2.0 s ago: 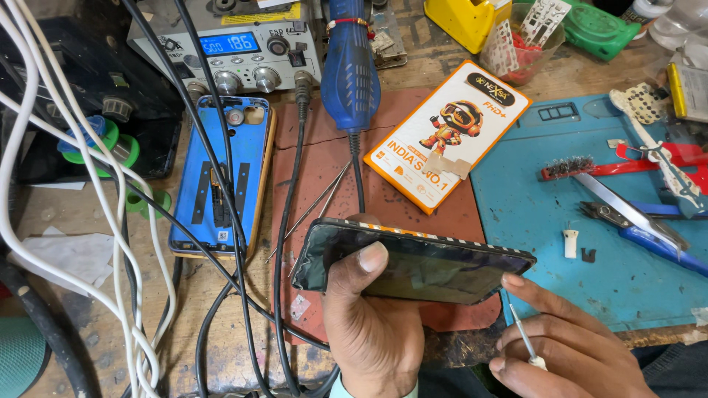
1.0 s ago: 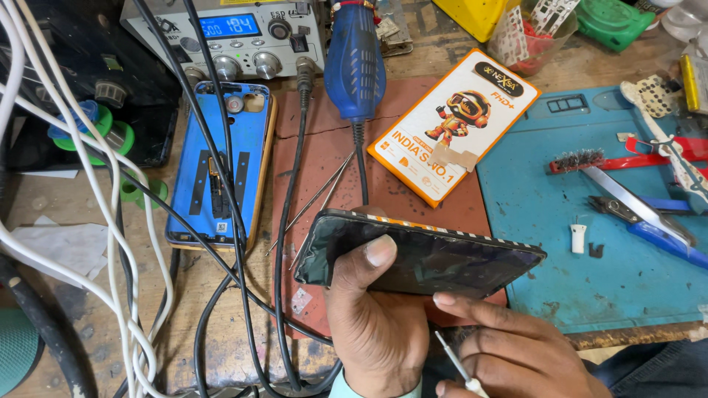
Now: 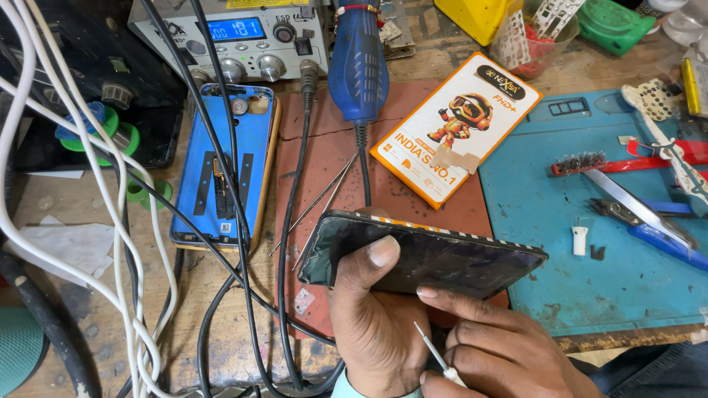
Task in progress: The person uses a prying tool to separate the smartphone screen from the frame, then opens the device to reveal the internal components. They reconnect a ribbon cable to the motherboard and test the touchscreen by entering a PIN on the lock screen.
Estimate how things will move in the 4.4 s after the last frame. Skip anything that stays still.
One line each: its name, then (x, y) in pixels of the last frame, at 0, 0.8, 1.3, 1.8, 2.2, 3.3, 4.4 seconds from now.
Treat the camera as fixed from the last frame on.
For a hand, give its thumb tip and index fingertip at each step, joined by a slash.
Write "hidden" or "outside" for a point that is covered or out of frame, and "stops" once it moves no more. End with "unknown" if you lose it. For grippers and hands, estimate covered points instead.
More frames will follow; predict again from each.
black smartphone without back cover: (420, 256) (421, 256) (420, 256) (415, 267) (414, 267) (422, 262) (404, 271)
green-handled precision screwdriver: (458, 383) (474, 381) (495, 383) (591, 316) (600, 287) (625, 281) (609, 300)
left hand: (377, 248)/(380, 226) (379, 252)/(373, 227) (378, 252)/(372, 225) (390, 271)/(369, 247) (391, 269)/(373, 253) (385, 264)/(367, 233) (365, 261)/(346, 242)
right hand: (428, 371)/(458, 365) (438, 373)/(469, 366) (463, 384)/(491, 374) (528, 288)/(537, 244) (520, 284)/(527, 259) (542, 281)/(595, 232) (546, 296)/(582, 253)

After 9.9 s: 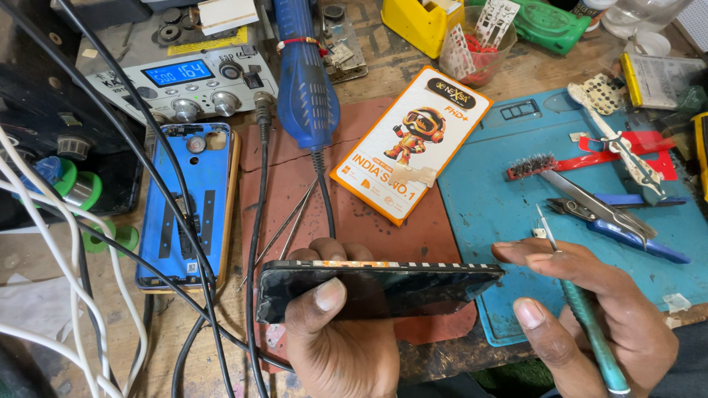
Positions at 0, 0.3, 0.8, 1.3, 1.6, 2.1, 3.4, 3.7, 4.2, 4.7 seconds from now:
green-handled precision screwdriver: (576, 300) (587, 298) (637, 275) (550, 245) (549, 247) (551, 242) (456, 394) (491, 391) (446, 395) (444, 396)
left hand: (334, 289)/(318, 271) (335, 289)/(322, 273) (338, 298)/(322, 276) (341, 297)/(325, 273) (340, 296)/(323, 272) (343, 299)/(325, 269) (340, 286)/(330, 262) stops
right hand: (528, 309)/(546, 264) (535, 298)/(556, 253) (590, 276)/(577, 249) (452, 271)/(473, 243) (445, 276)/(469, 248) (459, 272)/(479, 242) (440, 385)/(459, 385) (456, 389)/(486, 380) (412, 397)/(435, 390) (414, 391)/(428, 388)

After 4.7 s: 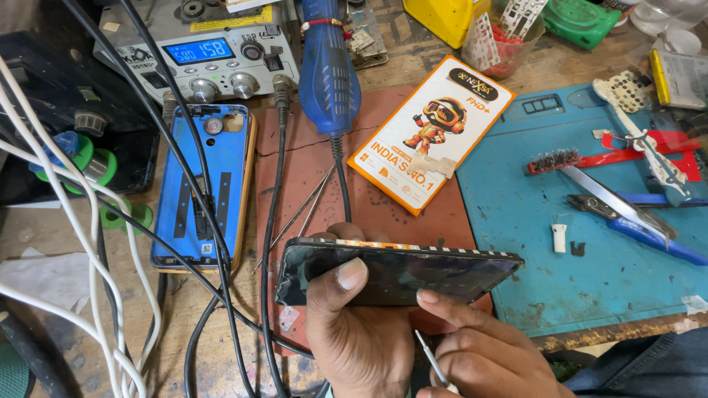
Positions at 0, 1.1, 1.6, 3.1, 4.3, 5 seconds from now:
green-handled precision screwdriver: (450, 387) (483, 389) (611, 299) (565, 293) (556, 292) (532, 282)
left hand: (352, 275)/(344, 251) (352, 275)/(342, 259) (357, 279)/(344, 263) (346, 260)/(345, 232) (349, 262)/(337, 236) (348, 262)/(338, 234)
right hand: (421, 382)/(435, 378) (444, 391)/(477, 388) (552, 263)/(559, 227) (470, 310)/(539, 251) (464, 313)/(528, 246) (442, 310)/(509, 237)

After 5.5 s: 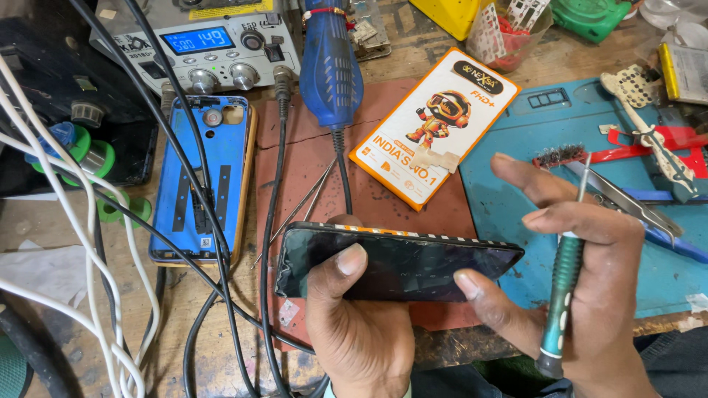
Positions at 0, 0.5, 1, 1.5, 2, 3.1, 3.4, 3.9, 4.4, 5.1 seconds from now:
green-handled precision screwdriver: (566, 271) (516, 281) (584, 264) (552, 276) (516, 281) (547, 262) (536, 280) (561, 258) (565, 264) (605, 271)
left hand: (351, 258)/(339, 229) (349, 260)/(352, 227) (348, 261)/(337, 227) (348, 261)/(339, 227) (353, 261)/(357, 227) (351, 259)/(344, 227) stops
right hand: (461, 276)/(548, 217) (417, 305)/(493, 231) (485, 270)/(575, 211) (445, 288)/(536, 217) (400, 286)/(492, 223) (435, 274)/(536, 208) (429, 293)/(512, 228) (447, 272)/(545, 203) (453, 275)/(542, 207) (506, 278)/(591, 214)

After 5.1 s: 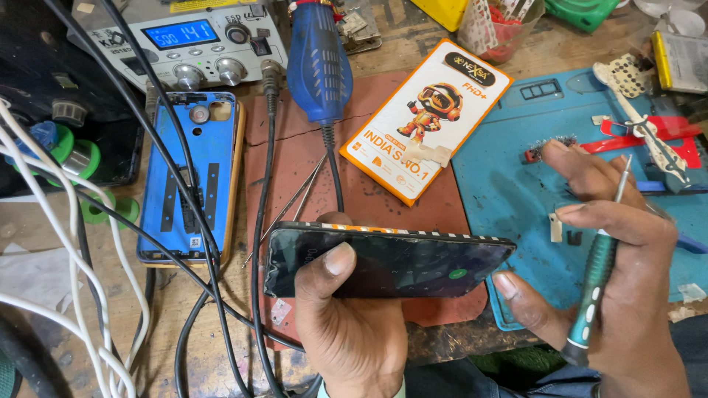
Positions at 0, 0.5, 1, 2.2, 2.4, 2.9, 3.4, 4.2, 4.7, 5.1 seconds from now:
black smartphone without back cover: (388, 261) (388, 259) (387, 260) (389, 259) (389, 259) (388, 259) (389, 259) (390, 262) (386, 260) (381, 236)
green-handled precision screwdriver: (598, 263) (584, 264) (589, 271) (602, 271) (612, 270) (605, 270) (610, 271) (594, 276) (579, 272) (584, 271)
left hand: (338, 257)/(334, 222) (337, 258)/(334, 225) (335, 254)/(338, 220) (340, 256)/(328, 226) (339, 256)/(327, 228) (339, 254)/(330, 224) (338, 254)/(329, 226) (342, 261)/(328, 234) (340, 256)/(330, 230) (332, 223)/(325, 205)
right hand: (500, 271)/(583, 206) (487, 278)/(569, 211) (495, 280)/(574, 224) (491, 267)/(601, 222) (505, 261)/(610, 219) (497, 270)/(601, 220) (499, 265)/(600, 217) (495, 275)/(587, 224) (484, 268)/(568, 223) (505, 253)/(571, 223)

